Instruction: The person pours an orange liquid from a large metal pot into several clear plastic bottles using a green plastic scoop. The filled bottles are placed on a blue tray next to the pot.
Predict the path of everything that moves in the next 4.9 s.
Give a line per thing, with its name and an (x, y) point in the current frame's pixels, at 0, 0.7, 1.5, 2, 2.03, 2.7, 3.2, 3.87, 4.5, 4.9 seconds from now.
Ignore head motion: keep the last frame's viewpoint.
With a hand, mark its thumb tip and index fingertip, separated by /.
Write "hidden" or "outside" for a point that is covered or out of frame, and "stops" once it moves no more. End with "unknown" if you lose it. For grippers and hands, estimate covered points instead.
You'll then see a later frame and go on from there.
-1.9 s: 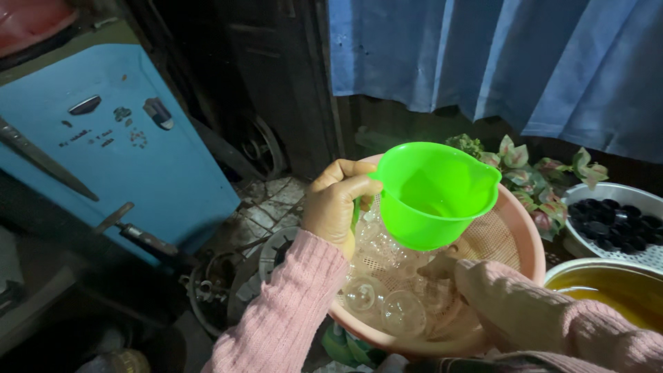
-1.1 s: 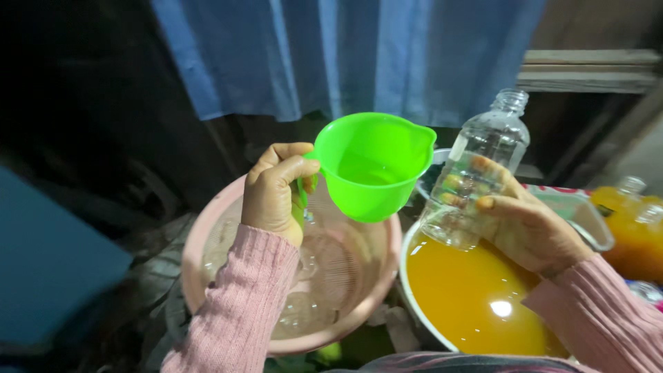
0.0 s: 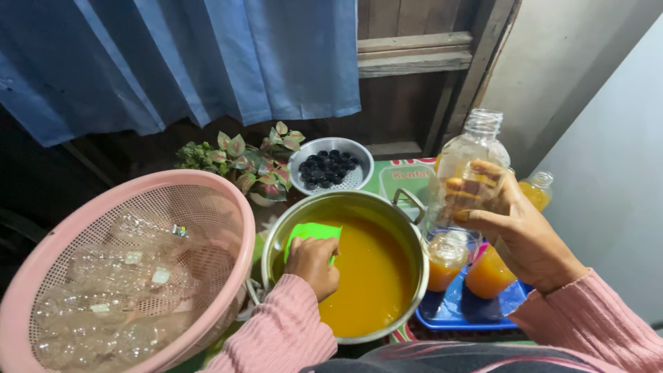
green plastic scoop: (314, 237) (341, 269) (329, 202) (327, 185) (327, 184) stops
clear plastic bottle: (467, 178) (471, 207) (424, 225) (406, 234) (405, 234) (394, 243) stops
left hand: (328, 266)/(334, 255) (331, 260)/(326, 250) (296, 184)/(295, 172) (296, 161)/(293, 148) (294, 160)/(293, 147) (295, 152)/(296, 141) (297, 156)/(301, 143) (305, 154)/(308, 141) stops
right hand: (467, 213)/(469, 167) (477, 217)/(478, 176) (414, 244)/(425, 197) (393, 250)/(409, 204) (391, 251)/(408, 204) (380, 262)/(396, 210) (376, 265)/(392, 210) stops

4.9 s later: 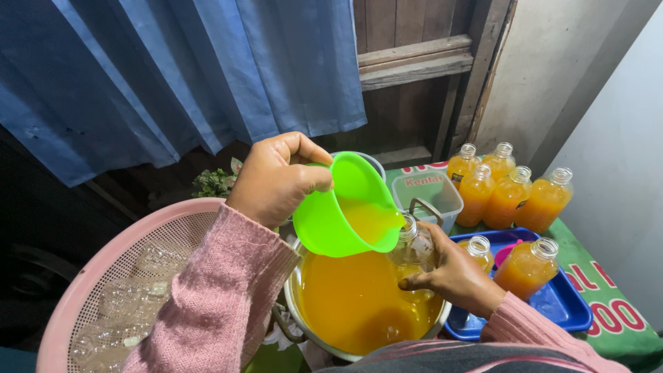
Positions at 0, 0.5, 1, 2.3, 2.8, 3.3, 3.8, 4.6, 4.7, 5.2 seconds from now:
left hand: (328, 180)/(329, 168) (329, 179)/(330, 167) (329, 177)/(333, 165) (334, 175)/(335, 163) (335, 174)/(337, 164) (338, 175)/(340, 165) (343, 173)/(345, 164) (351, 174)/(350, 163) (352, 174)/(351, 163) (357, 177)/(356, 165)

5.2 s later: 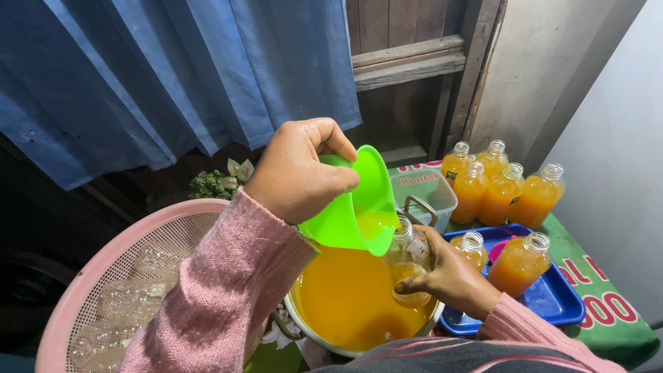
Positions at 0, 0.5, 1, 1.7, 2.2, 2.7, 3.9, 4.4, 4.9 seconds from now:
green plastic scoop: (351, 203) (355, 203) (360, 205) (372, 208) (376, 208) (343, 201) (349, 288) (355, 283) (342, 243)
clear plastic bottle: (409, 263) (408, 263) (407, 264) (407, 265) (407, 265) (412, 260) (429, 244) (428, 246) (426, 252)
left hand: (351, 176)/(350, 163) (356, 177)/(356, 164) (359, 181)/(359, 164) (368, 190)/(374, 169) (371, 191)/(378, 169) (321, 173)/(324, 163) (354, 283)/(355, 268) (349, 267)/(345, 258) (322, 220)/(322, 212)
right hand: (395, 287)/(405, 231) (395, 287)/(405, 232) (395, 288)/(404, 233) (395, 289)/(405, 233) (395, 289)/(405, 233) (401, 282)/(412, 228) (415, 266)/(434, 217) (412, 264)/(431, 220) (411, 272)/(428, 225)

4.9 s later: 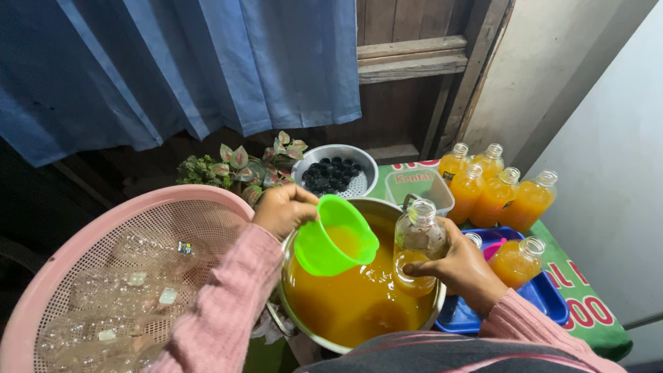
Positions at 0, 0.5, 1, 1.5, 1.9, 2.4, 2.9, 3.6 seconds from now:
green plastic scoop: (335, 236) (328, 205) (334, 203) stops
clear plastic bottle: (418, 249) (406, 261) (401, 265) stops
left hand: (315, 212)/(315, 204) (300, 171)/(304, 160) (312, 168)/(318, 158) (321, 167)/(325, 156) (323, 169)/(328, 158) stops
right hand: (404, 268)/(421, 222) (397, 286)/(405, 232) (390, 288)/(400, 236) stops

